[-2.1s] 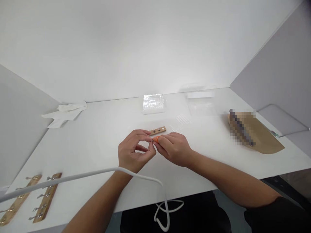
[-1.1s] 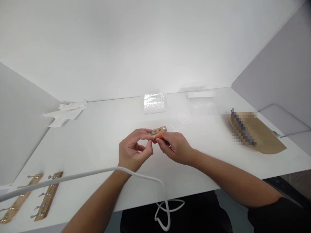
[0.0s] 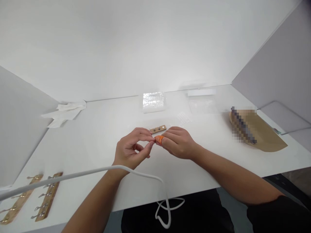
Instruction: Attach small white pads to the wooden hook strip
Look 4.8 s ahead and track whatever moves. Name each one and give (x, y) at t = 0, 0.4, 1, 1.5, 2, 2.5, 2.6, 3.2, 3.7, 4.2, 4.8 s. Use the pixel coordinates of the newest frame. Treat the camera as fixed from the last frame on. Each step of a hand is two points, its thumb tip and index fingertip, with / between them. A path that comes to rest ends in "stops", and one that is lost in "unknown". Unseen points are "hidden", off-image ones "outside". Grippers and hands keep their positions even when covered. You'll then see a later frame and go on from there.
small metal hook: (155, 141) (154, 142) (156, 144) (157, 144) (156, 142) (153, 138) (152, 138) (149, 133) (162, 122) (164, 125) (164, 126)
left hand: (153, 144)/(156, 143) (153, 144)/(155, 144) (153, 148)/(156, 145) (153, 149)/(156, 146) (151, 145)/(154, 144) (149, 143)/(153, 143) (149, 143)/(153, 142) (144, 136)/(146, 135) (133, 127)/(135, 128) (147, 136)/(145, 124) (147, 134)/(145, 127)
right hand: (158, 141)/(161, 145) (156, 143)/(160, 145) (160, 143)/(161, 149) (161, 144)/(159, 148) (160, 143)/(156, 145) (158, 140)/(153, 140) (158, 140)/(153, 140) (156, 137)/(152, 135) (162, 124)/(162, 123) (163, 126)/(165, 127) (164, 127)/(164, 128)

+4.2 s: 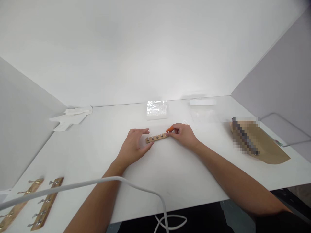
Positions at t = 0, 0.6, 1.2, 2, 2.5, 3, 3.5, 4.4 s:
right hand: (166, 133)/(168, 134) (167, 134)/(167, 135) (166, 135)/(166, 136) (165, 138)/(165, 126) (161, 136)/(161, 127) (162, 136)/(161, 129) (162, 136)/(161, 132) (166, 135)/(165, 127)

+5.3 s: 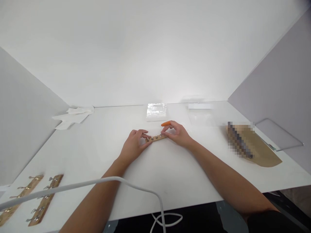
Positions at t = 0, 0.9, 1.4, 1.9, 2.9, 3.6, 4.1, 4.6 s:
left hand: (150, 141)/(148, 134) (151, 141)/(149, 134) (150, 141)/(150, 134) (158, 140)/(157, 132) (162, 139)/(159, 133) (161, 139)/(159, 133) (156, 141)/(155, 134) (154, 143)/(153, 136)
right hand: (162, 133)/(162, 127) (164, 136)/(161, 131) (164, 137)/(160, 133) (164, 138)/(160, 134) (166, 136)/(161, 135) (169, 145)/(166, 135) (178, 126)/(175, 123) (191, 115)/(189, 117)

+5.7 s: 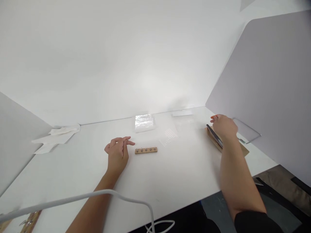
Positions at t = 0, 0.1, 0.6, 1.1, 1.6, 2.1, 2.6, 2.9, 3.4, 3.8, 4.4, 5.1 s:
brown paper tray: (242, 148) (242, 148) (223, 144) (191, 144) (184, 142) stops
black tweezers: (215, 137) (215, 137) (213, 146) (183, 148) (177, 145) stops
left hand: (125, 143)/(131, 140) (124, 144)/(130, 137) (130, 147)/(129, 141) (131, 147)/(130, 143) (131, 148)/(132, 145) (131, 146)/(130, 143) (130, 147)/(131, 146) (132, 147)/(133, 145) (132, 147)/(131, 144) (135, 148)/(133, 145) (135, 150)/(133, 145) (136, 151)/(137, 148)
right hand: (215, 119)/(212, 121) (217, 128)/(217, 129) (218, 154)/(217, 151) (196, 153)/(194, 153) (199, 120)/(198, 122) (197, 120)/(197, 116) (199, 124)/(192, 117) (198, 122)/(192, 118) (194, 121)/(190, 119) (193, 121)/(190, 121) (193, 123)/(191, 119) (194, 122)/(192, 119)

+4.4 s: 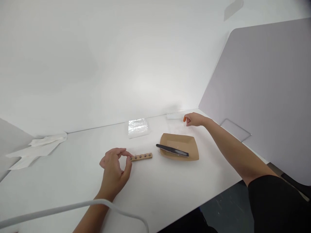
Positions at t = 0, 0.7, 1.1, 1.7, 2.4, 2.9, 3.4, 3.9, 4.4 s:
left hand: (128, 158)/(126, 153) (130, 159)/(131, 156) (130, 159)/(132, 157) (140, 164)/(145, 159) (146, 170)/(147, 167) (147, 173)/(151, 169) (147, 171)/(151, 167) (148, 176)/(149, 172) (148, 174)/(149, 172)
right hand: (187, 125)/(185, 122) (189, 125)/(187, 122) (187, 125)/(186, 121) (164, 150)/(166, 146) (150, 169)/(154, 164) (150, 169)/(150, 165) (150, 173)/(148, 164) (152, 172)/(148, 166) (160, 150)/(162, 149)

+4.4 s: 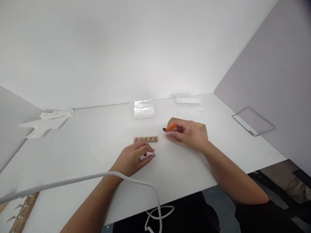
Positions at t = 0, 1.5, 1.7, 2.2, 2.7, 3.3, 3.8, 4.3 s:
brown paper tray: (188, 131) (188, 131) (188, 131) (188, 131) (188, 135) (181, 136) stops
black tweezers: (166, 130) (166, 130) (166, 130) (166, 130) (166, 130) (171, 140) (173, 141) (175, 141)
left hand: (152, 155)/(153, 154) (153, 157)/(153, 154) (153, 159)/(152, 154) (150, 155)/(152, 154) (146, 152)/(145, 153) (146, 154)/(145, 155) (148, 143)/(152, 139) (160, 141)/(159, 139)
right hand: (167, 134)/(169, 133) (175, 125)/(175, 130) (175, 127)/(175, 131) (175, 128)/(176, 133) (175, 129)/(178, 134) (168, 136)/(169, 140) (170, 131)/(172, 135) (172, 129)/(175, 132)

